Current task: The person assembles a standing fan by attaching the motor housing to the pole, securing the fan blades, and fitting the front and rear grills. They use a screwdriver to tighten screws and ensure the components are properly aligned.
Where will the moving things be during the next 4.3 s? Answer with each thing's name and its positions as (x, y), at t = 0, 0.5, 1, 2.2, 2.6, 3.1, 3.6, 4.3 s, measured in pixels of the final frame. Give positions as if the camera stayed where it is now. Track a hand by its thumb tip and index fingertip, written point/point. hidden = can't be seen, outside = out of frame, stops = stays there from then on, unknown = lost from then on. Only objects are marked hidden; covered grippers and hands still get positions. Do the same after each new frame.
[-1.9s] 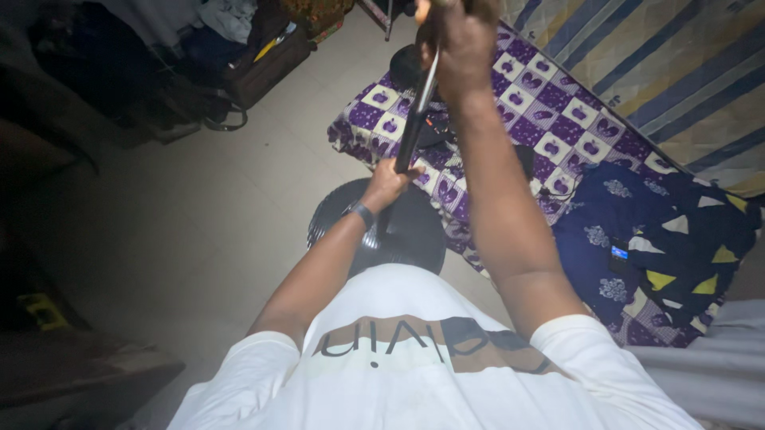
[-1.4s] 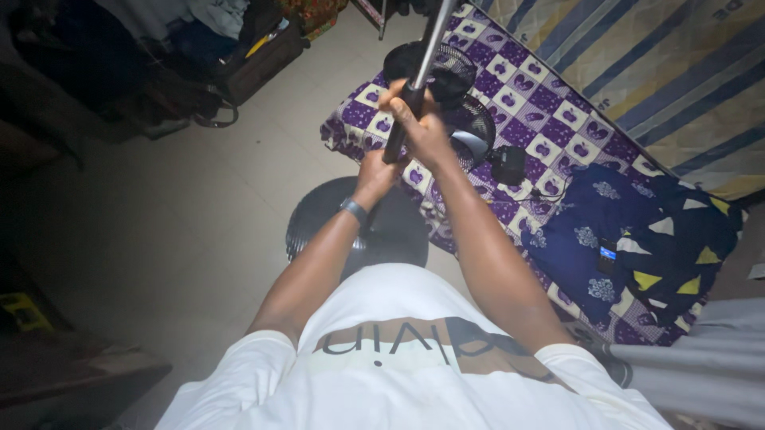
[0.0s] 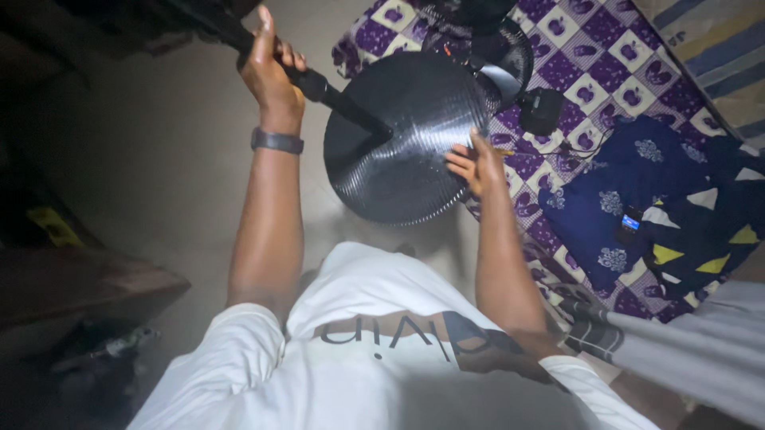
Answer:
black telescopic fan pole: (265, 54) (252, 33) outside (272, 105) (266, 94) outside outside outside
round black fan base: (406, 137) (444, 132) (420, 117) (386, 23) (384, 56) (439, 59) (463, 105) (450, 78)
silver metal washer: hidden hidden hidden (422, 6) (405, 54) hidden hidden hidden
small metal bolt: hidden hidden hidden (428, 15) (410, 60) hidden hidden hidden
left hand: (264, 17)/(274, 39) outside/(255, 28) outside (378, 28)/(414, 50) (370, 34)/(401, 59) (388, 19)/(390, 49) (410, 14)/(400, 42) (406, 24)/(403, 48)
right hand: (474, 136)/(470, 139) (493, 120)/(535, 109) (474, 126)/(483, 114) (414, 16)/(445, 39) (400, 54)/(414, 80) (435, 90)/(425, 87) (455, 90)/(435, 88) (433, 102)/(440, 97)

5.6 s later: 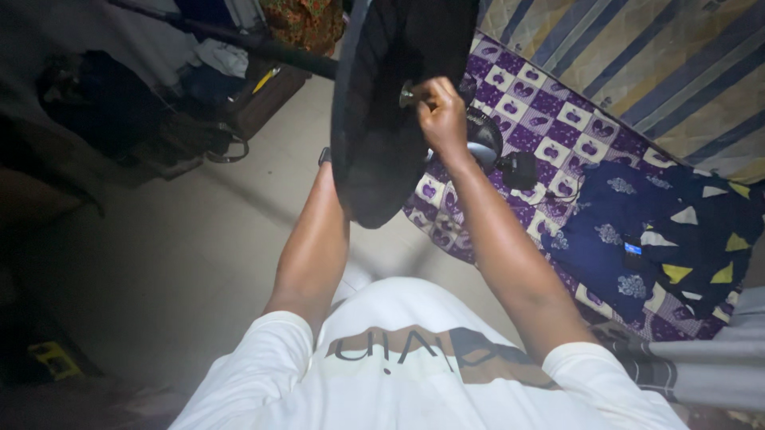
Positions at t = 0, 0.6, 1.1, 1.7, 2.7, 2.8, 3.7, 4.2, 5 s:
black telescopic fan pole: (257, 48) (217, 80) (229, 84) (244, 99) (244, 96) (246, 94) (232, 92) (233, 100) (237, 110)
round black fan base: (402, 93) (428, 96) (417, 96) (408, 102) (414, 108) (416, 111) (430, 117) (411, 116) (409, 116)
silver metal washer: (406, 94) hidden hidden (411, 102) (416, 114) hidden hidden hidden hidden
small metal bolt: (414, 96) hidden hidden (417, 102) (421, 115) (424, 119) hidden hidden (418, 123)
left hand: (364, 88)/(374, 104) (385, 80)/(384, 90) (379, 82)/(384, 94) (372, 96)/(377, 109) (381, 95)/(388, 108) (383, 96)/(389, 111) (386, 104)/(384, 112) (376, 103)/(379, 111) (375, 105)/(380, 114)
right hand: (421, 103)/(419, 89) (433, 95)/(422, 92) (434, 100)/(425, 91) (426, 100)/(420, 94) (421, 124)/(423, 114) (426, 120)/(427, 112) (448, 109)/(441, 102) (438, 125)/(434, 120) (420, 125)/(415, 124)

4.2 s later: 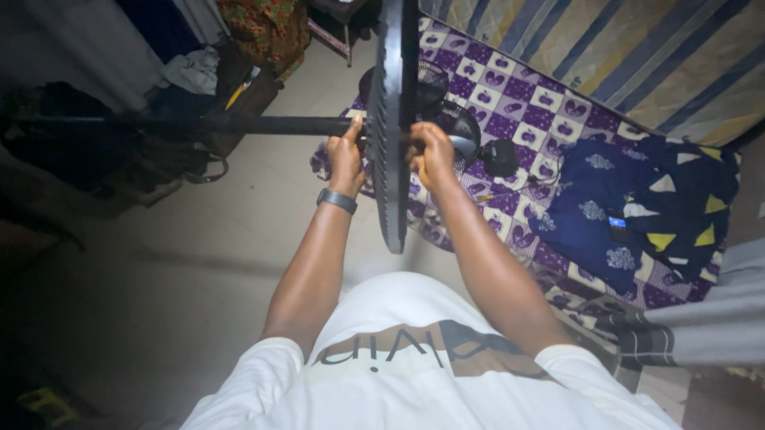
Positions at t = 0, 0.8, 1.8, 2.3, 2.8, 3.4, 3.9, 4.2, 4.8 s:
black telescopic fan pole: (215, 124) (220, 134) (292, 172) (264, 247) (283, 249) (276, 248) (281, 261) (279, 267) (282, 259)
round black fan base: (392, 125) (390, 126) (386, 130) (406, 140) (405, 152) (391, 162) (385, 161) (379, 162) (379, 157)
silver metal washer: hidden hidden (397, 132) hidden hidden (399, 165) (396, 162) (387, 161) (387, 159)
small metal bolt: hidden (399, 132) (401, 132) hidden hidden (405, 162) (395, 154) stops
left hand: (357, 116)/(360, 123) (355, 118)/(361, 126) (374, 142)/(367, 141) (368, 157)/(365, 167) (386, 169)/(387, 164) (369, 178)/(370, 185) (372, 196)/(373, 176) (361, 194)/(363, 183) (366, 192)/(365, 173)
right hand: (419, 132)/(414, 128) (401, 133)/(397, 133) (398, 129)/(402, 143) (408, 144)/(407, 154) (422, 159)/(416, 154) (410, 152)/(406, 157) (397, 160)/(390, 149) (390, 154)/(393, 155) (396, 148)/(393, 149)

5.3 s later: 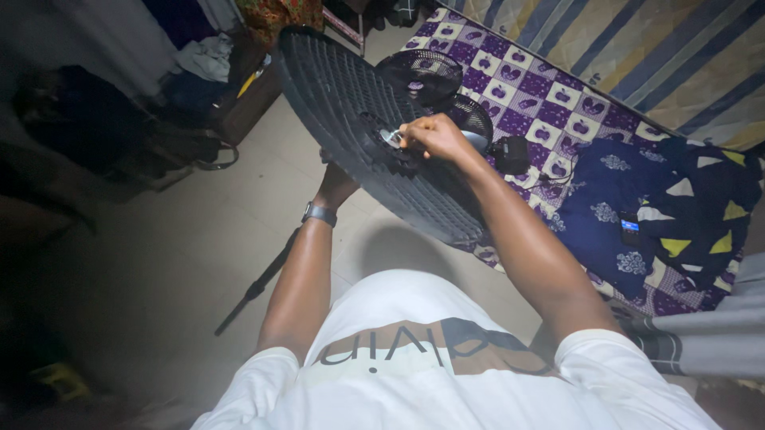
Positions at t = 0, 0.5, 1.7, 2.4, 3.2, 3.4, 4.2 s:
black telescopic fan pole: (288, 247) (287, 237) (260, 223) (241, 216) (233, 217) (235, 224) (245, 274)
round black fan base: (380, 139) (381, 140) (361, 146) (348, 168) (339, 168) (340, 168) (347, 195)
silver metal washer: (388, 137) (391, 141) (366, 146) (343, 168) (411, 172) (419, 178) (460, 225)
small metal bolt: (396, 134) (395, 136) (370, 142) (347, 169) (432, 160) hidden hidden
left hand: (369, 165)/(367, 149) (365, 169)/(362, 152) (353, 169)/(355, 156) (339, 189)/(341, 175) (328, 190)/(333, 181) (328, 193)/(333, 184) (343, 209)/(347, 200)
right hand: (402, 128)/(402, 138) (402, 133)/(396, 133) (378, 147)/(372, 139) (356, 171)/(353, 165) (429, 161)/(430, 155) (419, 193)/(424, 170) (473, 217)/(465, 220)

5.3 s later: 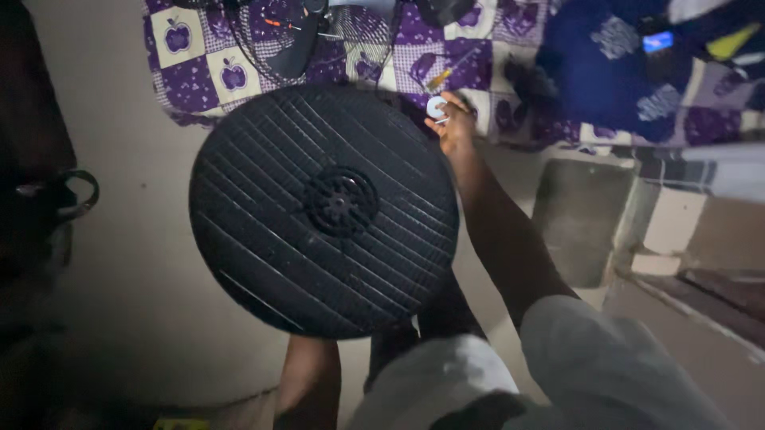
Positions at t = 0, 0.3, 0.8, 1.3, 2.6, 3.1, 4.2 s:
black telescopic fan pole: hidden hidden hidden (220, 327) outside outside outside
round black fan base: (324, 210) (331, 179) (318, 209) (218, 248) (35, 392) (241, 281) (241, 264)
silver metal washer: (436, 107) (415, 102) (397, 105) hidden hidden hidden hidden
small metal bolt: (441, 121) (421, 113) hidden hidden hidden hidden hidden
left hand: (324, 204)/(324, 189) (330, 197)/(330, 184) (322, 204)/(324, 190) (273, 211)/(282, 189) (72, 380)/(44, 344) outside outside
right hand: (441, 98)/(441, 88) (417, 87)/(418, 83) (418, 114)/(415, 107) (270, 398)/(253, 334) outside (316, 281)/(320, 267) (316, 256)/(340, 258)

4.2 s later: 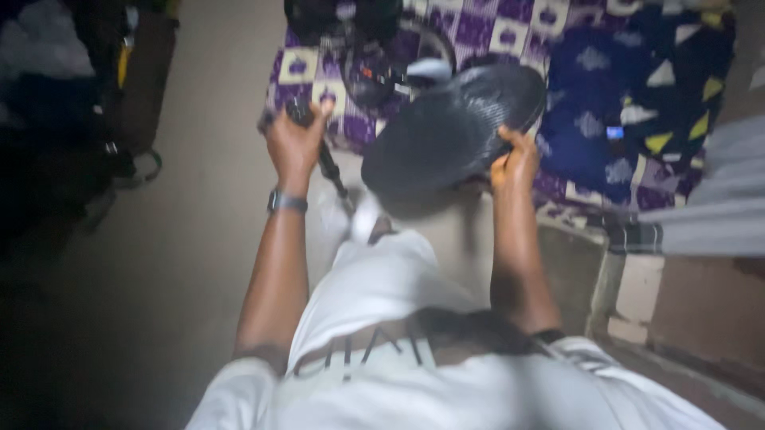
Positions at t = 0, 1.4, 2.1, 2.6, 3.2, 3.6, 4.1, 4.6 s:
black telescopic fan pole: (324, 155) outside outside outside outside (401, 11) (524, 63) (623, 160)
round black fan base: (452, 131) (427, 33) outside outside outside stops
left hand: (329, 99)/(315, 108) outside outside outside outside outside (370, 35)/(311, 7) (494, 179)/(504, 147)
right hand: (503, 125)/(518, 126) (456, 63)/(465, 65) (489, 3)/(491, 0) (462, 29)/(461, 30) (432, 45)/(442, 43) (525, 50)/(527, 55) (656, 74)/(634, 67) outside

